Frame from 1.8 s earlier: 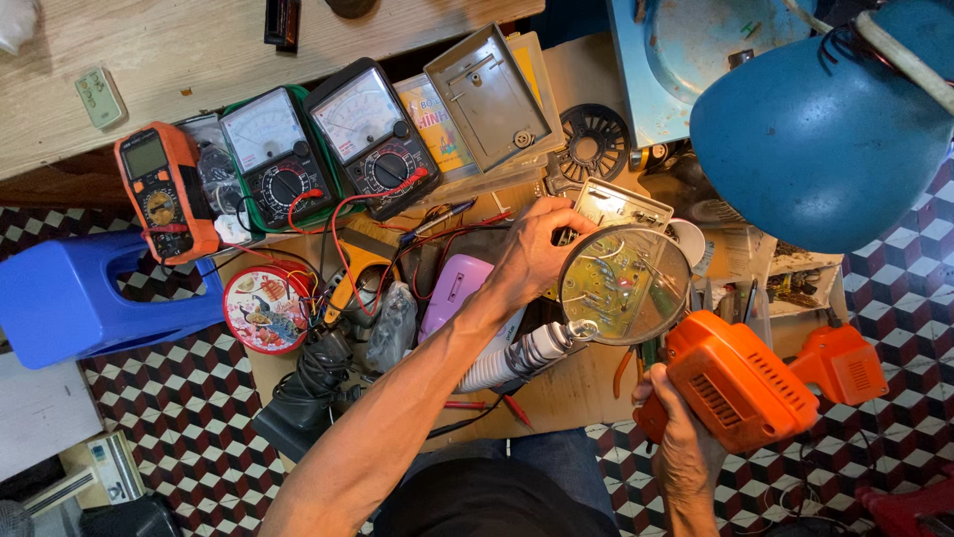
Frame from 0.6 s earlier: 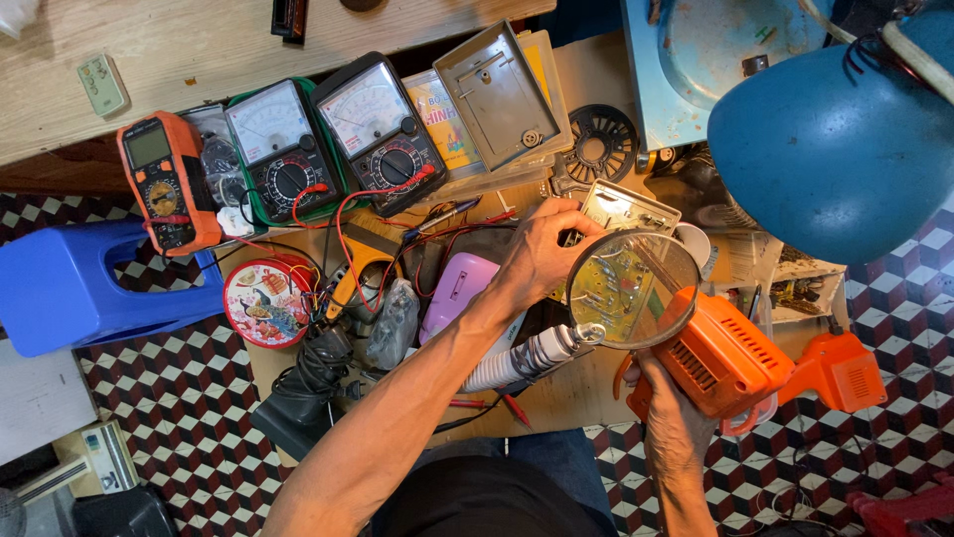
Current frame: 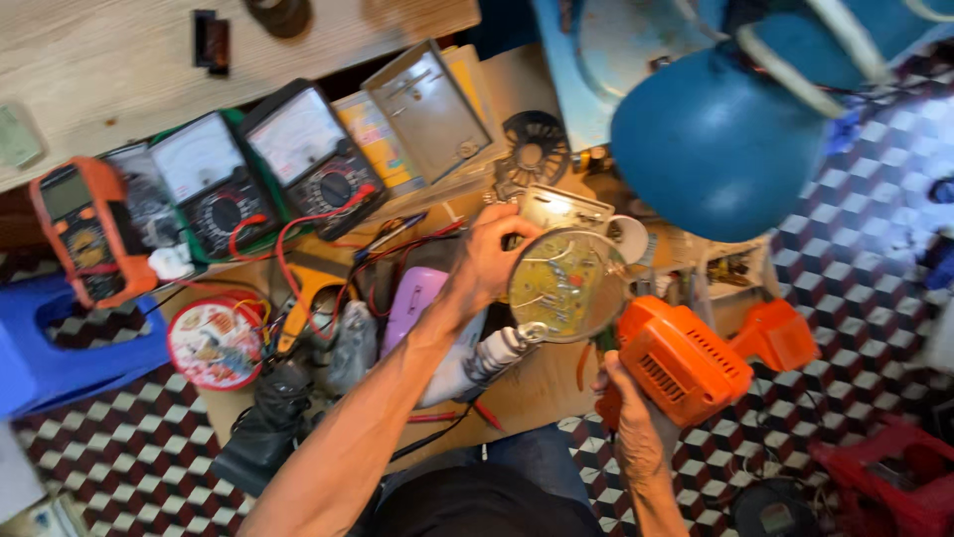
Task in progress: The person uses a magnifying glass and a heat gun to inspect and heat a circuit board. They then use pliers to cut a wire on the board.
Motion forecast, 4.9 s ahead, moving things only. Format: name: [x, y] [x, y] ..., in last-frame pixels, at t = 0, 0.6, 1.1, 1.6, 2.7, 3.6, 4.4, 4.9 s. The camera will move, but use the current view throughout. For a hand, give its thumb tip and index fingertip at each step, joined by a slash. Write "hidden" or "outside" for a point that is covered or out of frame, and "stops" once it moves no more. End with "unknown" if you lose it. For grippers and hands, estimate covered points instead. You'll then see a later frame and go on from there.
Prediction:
large orange soldering gun: [678, 361] [837, 438] [838, 424] [834, 413] [664, 343] stops
right hand: [611, 358]/[625, 345] [764, 404]/[765, 390] [761, 392]/[762, 388] [758, 382]/[756, 380] [597, 343]/[600, 331] [596, 345]/[603, 333] [593, 348]/[592, 339] [596, 345]/[603, 331]

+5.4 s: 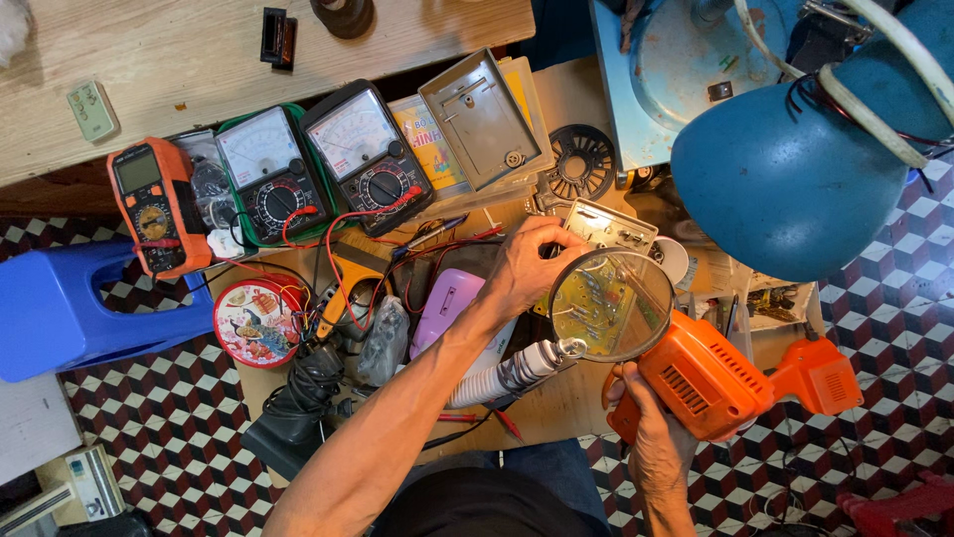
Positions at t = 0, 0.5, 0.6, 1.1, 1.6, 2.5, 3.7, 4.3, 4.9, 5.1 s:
large orange soldering gun: [704, 379] [727, 416] [734, 422] [753, 442] [756, 456] [794, 478] [757, 343] stops
left hand: [585, 256]/[581, 248] [584, 254]/[580, 246] [583, 250]/[579, 244] [588, 256]/[583, 241] [604, 246]/[599, 235] [495, 251]/[501, 238] unknown
right hand: [630, 373]/[639, 358] [662, 404]/[673, 386] [668, 407]/[682, 389] [690, 426]/[695, 407] [697, 438]/[704, 420] [758, 475]/[808, 472] [762, 379]/[809, 365] [638, 316]/[631, 307] [647, 317]/[645, 305] [654, 314]/[652, 300]

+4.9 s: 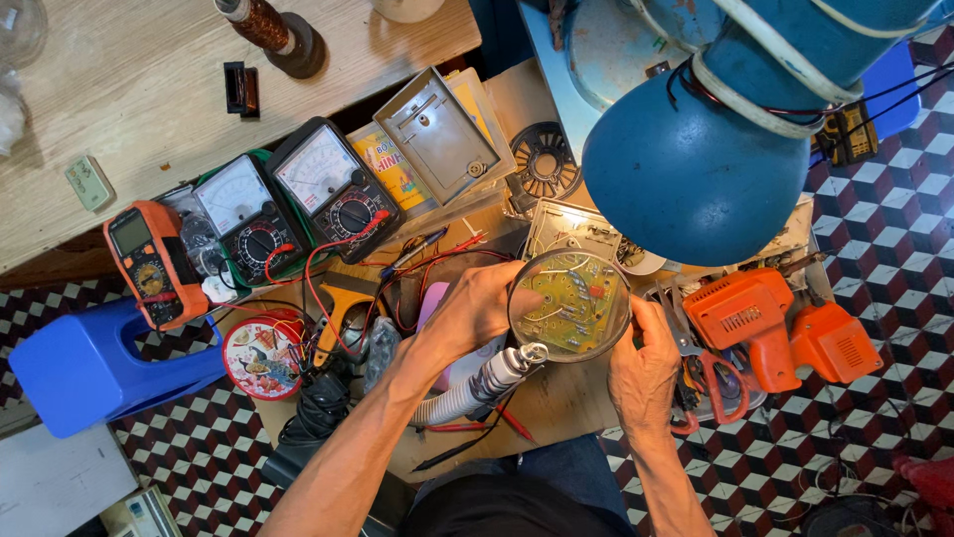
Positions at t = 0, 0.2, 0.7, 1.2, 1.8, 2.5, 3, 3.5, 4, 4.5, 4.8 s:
left hand: [539, 312]/[540, 285] [535, 300]/[530, 284] [522, 268]/[509, 248] [524, 272]/[516, 261] [526, 309]/[517, 295] [529, 301]/[522, 285] [547, 297]/[545, 278] [549, 287]/[549, 230] [551, 266]/[556, 254] [538, 272]/[550, 267] [539, 283]/[535, 272]
right hand: [615, 310]/[614, 298] [621, 307]/[620, 292] [621, 299]/[619, 282] [626, 313]/[624, 298] [626, 305]/[621, 289] [607, 274]/[607, 259] [596, 261]/[586, 257] [576, 285]/[574, 269] [564, 289]/[566, 270] [562, 290]/[562, 267] [584, 293]/[577, 274]

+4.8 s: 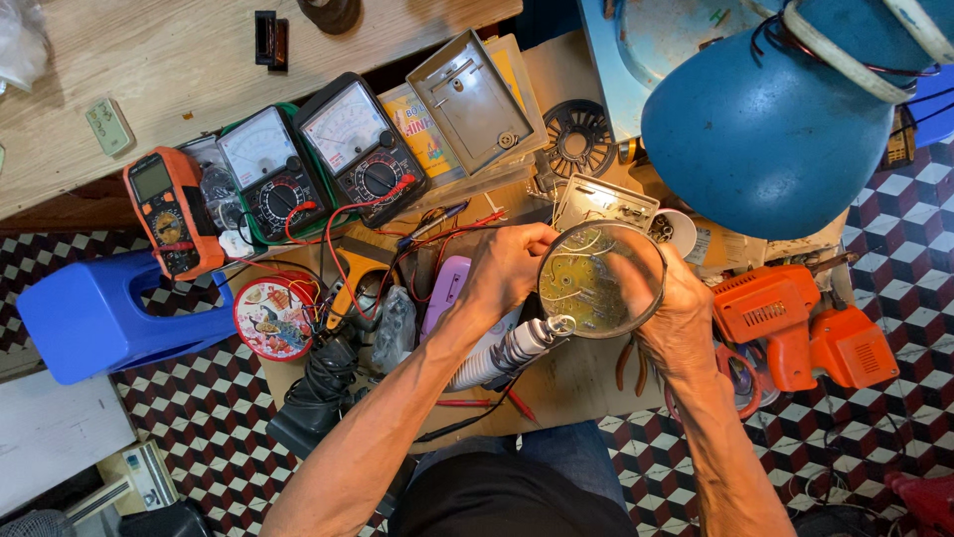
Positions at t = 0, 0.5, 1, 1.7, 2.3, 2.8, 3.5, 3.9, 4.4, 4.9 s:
left hand: [567, 258]/[564, 247] [562, 261]/[561, 246] [562, 267]/[562, 250] [564, 274]/[559, 256] [578, 248]/[582, 230] [568, 278]/[570, 254] [573, 256]/[568, 253] [582, 266]/[572, 264] [580, 267]/[575, 257] [578, 259]/[565, 257]
right hand: [617, 270]/[612, 248] [615, 278]/[614, 260] [595, 293]/[604, 276] [588, 295]/[594, 271] [589, 295]/[594, 271] [624, 269]/[627, 249] [608, 244]/[608, 231] [597, 259]/[602, 239] [607, 257]/[601, 256] [675, 271]/[657, 274]

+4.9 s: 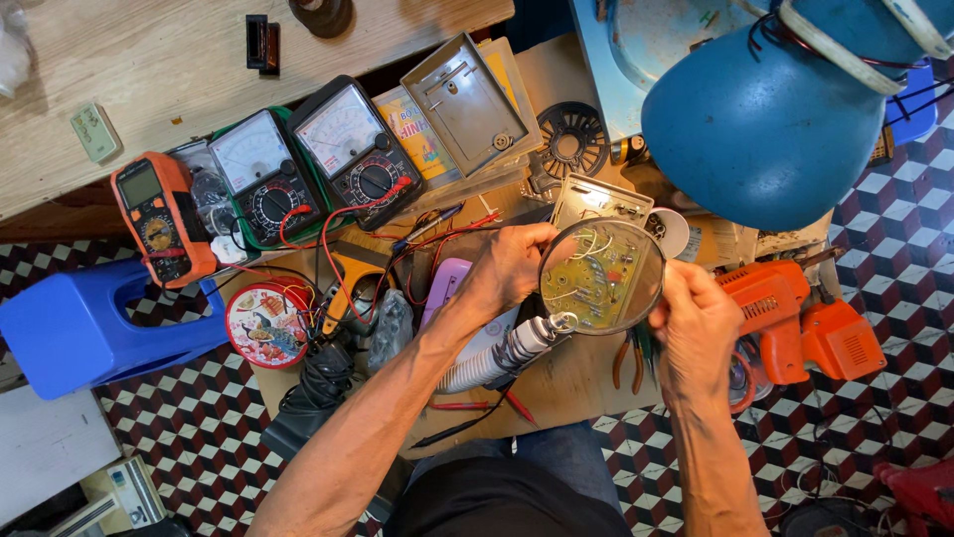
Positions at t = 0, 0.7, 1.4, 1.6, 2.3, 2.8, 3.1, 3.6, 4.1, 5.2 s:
large orange soldering gun: [766, 303] [766, 303] [766, 303] [766, 303] [766, 303] [766, 303] [766, 303] [756, 322] [907, 478] outside
small orange soldering gun: [841, 340] [841, 340] [866, 344] [911, 369] [915, 398] [862, 343] [859, 335] [846, 329] stops
circuit board in beige plastic case: [596, 252] [627, 264] stops
left hand: [576, 257]/[563, 255] [602, 252]/[602, 247] [613, 248]/[609, 248] [625, 253]/[621, 256] [621, 278]/[616, 276] [629, 267]/[624, 266] [630, 263]/[624, 261] [625, 265]/[619, 262] [620, 272]/[609, 268] [597, 238]/[586, 250]
right hand: [672, 267]/[655, 271] [860, 372]/[875, 367] [820, 349]/[820, 346] [858, 370]/[858, 370] [859, 388]/[862, 383] [830, 349]/[825, 338] [818, 342]/[823, 335] [779, 370]/[824, 339] [879, 518]/outside outside

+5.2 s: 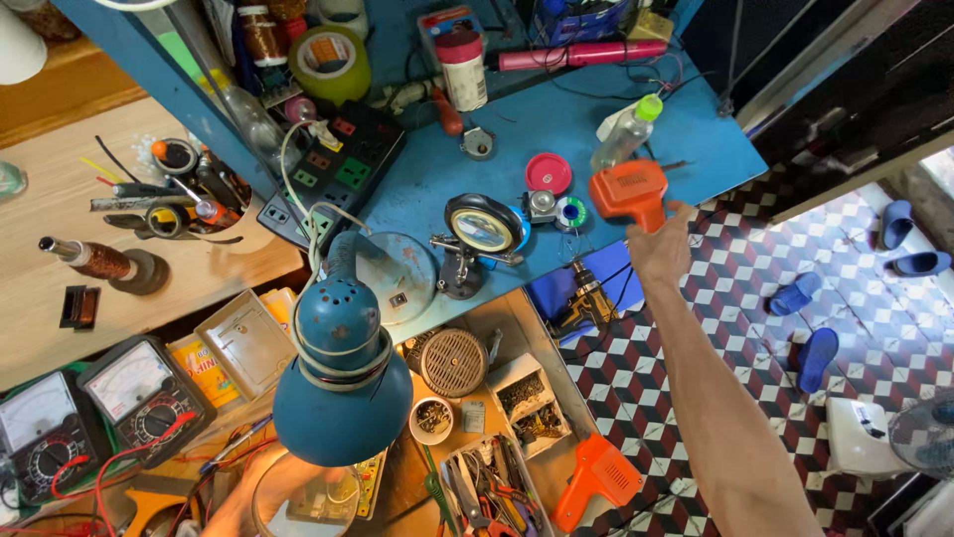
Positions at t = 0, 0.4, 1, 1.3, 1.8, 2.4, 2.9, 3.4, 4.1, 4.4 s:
small orange soldering gun: [601, 474] [601, 474] [617, 472] [658, 527] [575, 448] [566, 441] [565, 439] [568, 433] stops
left hand: [327, 454]/[335, 460] [322, 467]/[330, 470] [333, 475]/[342, 468] [331, 474]/[342, 469] [329, 475]/[338, 466] [328, 475]/[337, 469] [324, 475]/[335, 468] [321, 476]/[331, 471] stops
right hand: [631, 228]/[674, 204] [666, 354]/[667, 358] [583, 475]/[589, 477] [599, 525]/[603, 512] [539, 467]/[544, 467] [532, 461]/[538, 474] [530, 461]/[537, 472] [529, 456]/[537, 465] stops

